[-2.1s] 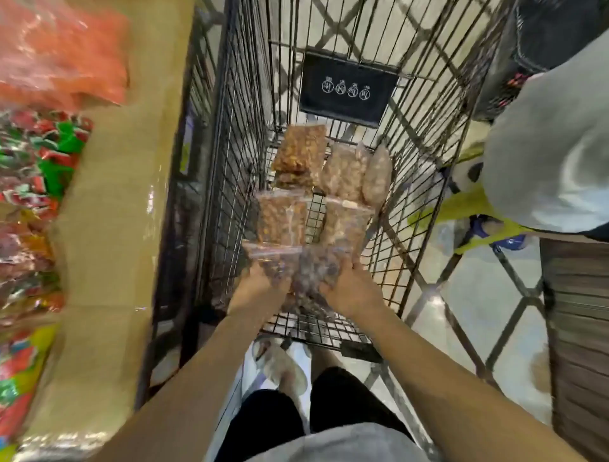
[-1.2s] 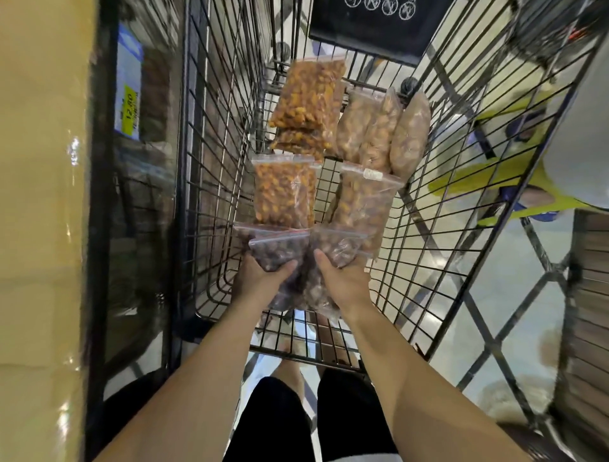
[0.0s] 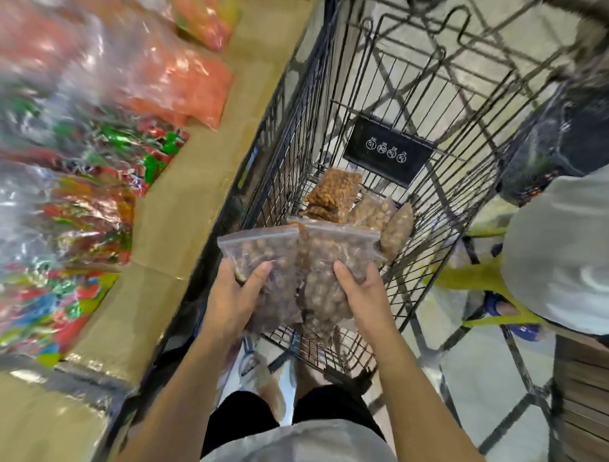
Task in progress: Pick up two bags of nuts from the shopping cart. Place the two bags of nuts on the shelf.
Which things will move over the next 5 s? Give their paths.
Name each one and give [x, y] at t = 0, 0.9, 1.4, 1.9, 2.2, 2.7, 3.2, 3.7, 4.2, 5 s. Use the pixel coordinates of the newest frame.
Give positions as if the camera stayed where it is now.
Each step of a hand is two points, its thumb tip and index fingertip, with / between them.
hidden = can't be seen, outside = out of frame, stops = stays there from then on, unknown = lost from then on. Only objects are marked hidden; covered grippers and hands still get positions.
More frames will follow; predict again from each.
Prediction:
clear bag of round dark brown nuts: [266, 279] outside outside outside hidden hidden outside outside outside outside
clear bag of round dark brown nuts: [335, 276] [103, 402] outside outside outside outside outside outside outside outside
left hand: [265, 264]/[253, 259] outside outside unknown
right hand: [334, 263]/[346, 254] [54, 454]/[79, 385] outside outside outside outside outside outside outside outside

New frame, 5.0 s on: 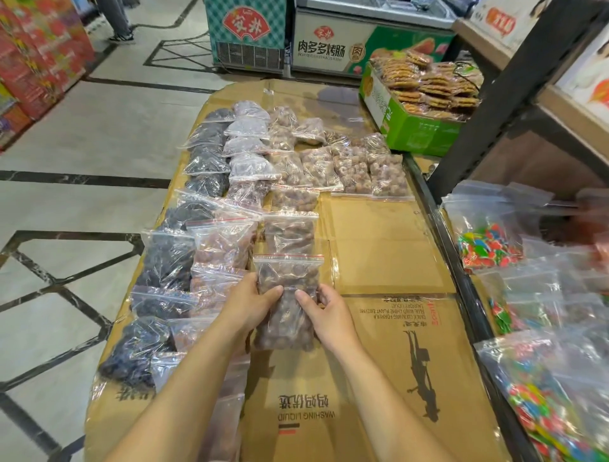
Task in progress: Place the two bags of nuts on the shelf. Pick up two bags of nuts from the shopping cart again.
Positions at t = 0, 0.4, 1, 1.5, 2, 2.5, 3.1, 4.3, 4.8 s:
left hand: [282, 288]/[278, 289] [278, 294]/[273, 292] [304, 307]/[289, 285] [476, 445]/[445, 386] outside outside outside outside outside
right hand: [296, 295]/[298, 293] [293, 288]/[302, 290] [330, 310]/[350, 283] [505, 453]/[529, 407] outside outside outside outside outside

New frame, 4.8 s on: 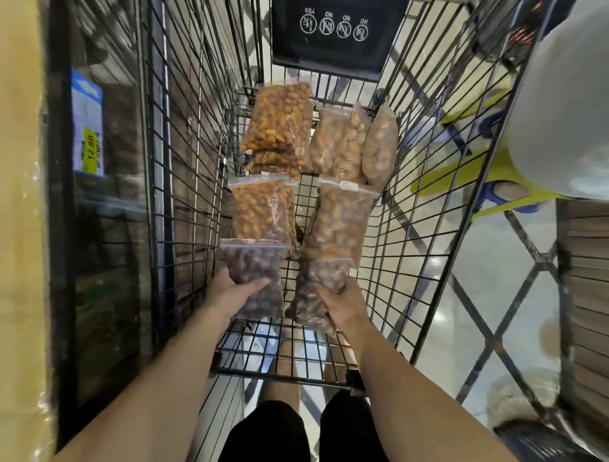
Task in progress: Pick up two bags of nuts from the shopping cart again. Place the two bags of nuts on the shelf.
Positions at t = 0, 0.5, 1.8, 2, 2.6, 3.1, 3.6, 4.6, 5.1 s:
clear bag of round dark brown nuts: [255, 278] [255, 280] hidden hidden hidden hidden hidden outside outside
clear bag of round dark brown nuts: [319, 291] [330, 298] hidden hidden hidden hidden hidden outside outside
right hand: [310, 286]/[326, 283] [327, 296]/[338, 290] unknown

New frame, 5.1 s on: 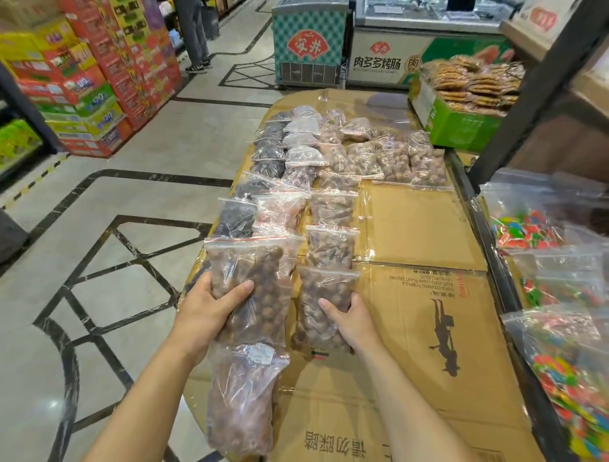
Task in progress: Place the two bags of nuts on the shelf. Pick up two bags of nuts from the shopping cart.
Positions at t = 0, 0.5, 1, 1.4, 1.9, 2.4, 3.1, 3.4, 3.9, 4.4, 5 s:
clear bag of round dark brown nuts: [250, 291] [282, 296] [332, 327] [327, 361] [317, 371] [318, 364] [306, 350] [306, 350] [306, 350] hidden hidden
clear bag of round dark brown nuts: [323, 309] [336, 313] [331, 294] [331, 294] [331, 294] [331, 294] [331, 294] [331, 294] hidden hidden hidden
left hand: [254, 281]/[242, 272] [292, 297]/[279, 289] [347, 328]/[343, 326] [329, 348]/[331, 344] [318, 359]/[309, 343] [332, 377]/[301, 346] [443, 420]/[423, 373] outside/[503, 432] outside outside outside
right hand: [319, 301]/[332, 299] [349, 284]/[362, 274] [357, 326]/[360, 320] [345, 360]/[352, 352] [328, 368]/[338, 354] [345, 370]/[356, 343] [473, 440]/[497, 403] outside outside outside outside

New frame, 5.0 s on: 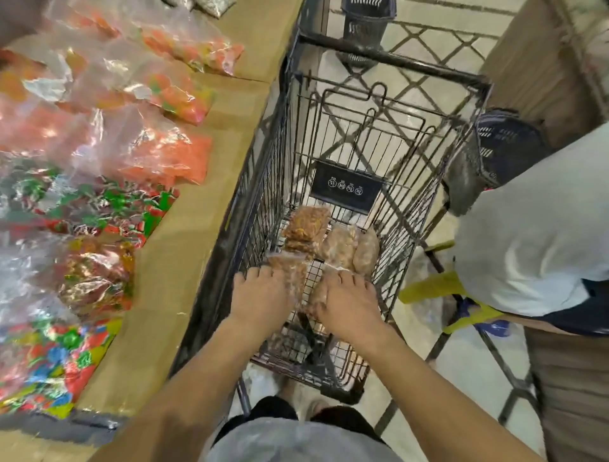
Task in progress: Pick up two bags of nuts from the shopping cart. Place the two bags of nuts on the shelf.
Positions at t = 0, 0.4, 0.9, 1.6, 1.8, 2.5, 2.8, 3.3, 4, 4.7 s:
clear bag of orange-brown nuts: [289, 276] [289, 276] [285, 279] [284, 284] [285, 284] [285, 268] [281, 267] [232, 331] outside hidden
clear bag of tan nuts with white sticker: [333, 286] [333, 286] [334, 295] [333, 300] [329, 296] [344, 289] [347, 271] [323, 276] [104, 409] outside
left hand: [290, 295]/[273, 274] [295, 283]/[283, 274] [293, 277]/[270, 276] [294, 279]/[279, 281] [294, 277]/[277, 277] [290, 262]/[273, 261] [288, 267]/[275, 265] [243, 335]/[216, 330] outside unknown
right hand: [319, 303]/[331, 271] [316, 297]/[336, 273] [322, 291]/[353, 287] [319, 283]/[334, 297] [315, 284]/[332, 284] [342, 287]/[349, 281] [344, 265]/[353, 262] [328, 286]/[334, 261] outside/[77, 419] outside

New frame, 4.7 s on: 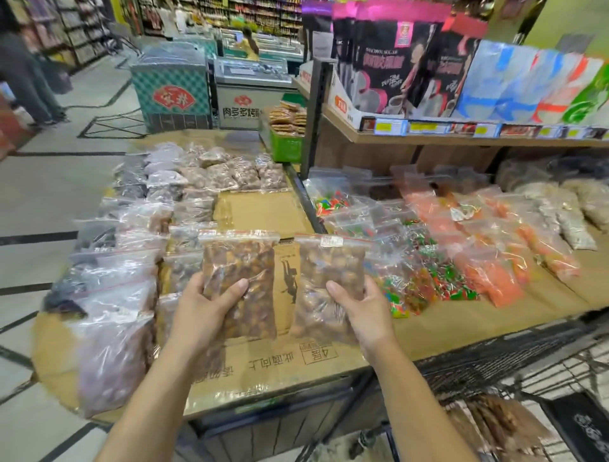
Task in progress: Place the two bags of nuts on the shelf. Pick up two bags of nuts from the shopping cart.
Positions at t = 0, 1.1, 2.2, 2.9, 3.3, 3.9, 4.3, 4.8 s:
clear bag of orange-brown nuts: [240, 286] [252, 205] [242, 194] [242, 203] stops
clear bag of tan nuts with white sticker: [328, 288] [311, 207] [278, 191] [278, 199] stops
left hand: [249, 278]/[229, 267] [264, 192]/[239, 195] [246, 189]/[237, 193] [246, 194]/[224, 200] [244, 194]/[231, 188] [266, 205]/[251, 192] [286, 212]/[271, 195] [299, 240]/[291, 220]
right hand: [327, 284]/[338, 273] [309, 202]/[314, 198] [272, 182]/[283, 187] [274, 190]/[290, 191] [273, 190]/[288, 185] [295, 200]/[300, 186] [314, 210]/[323, 196] [329, 241]/[344, 226]

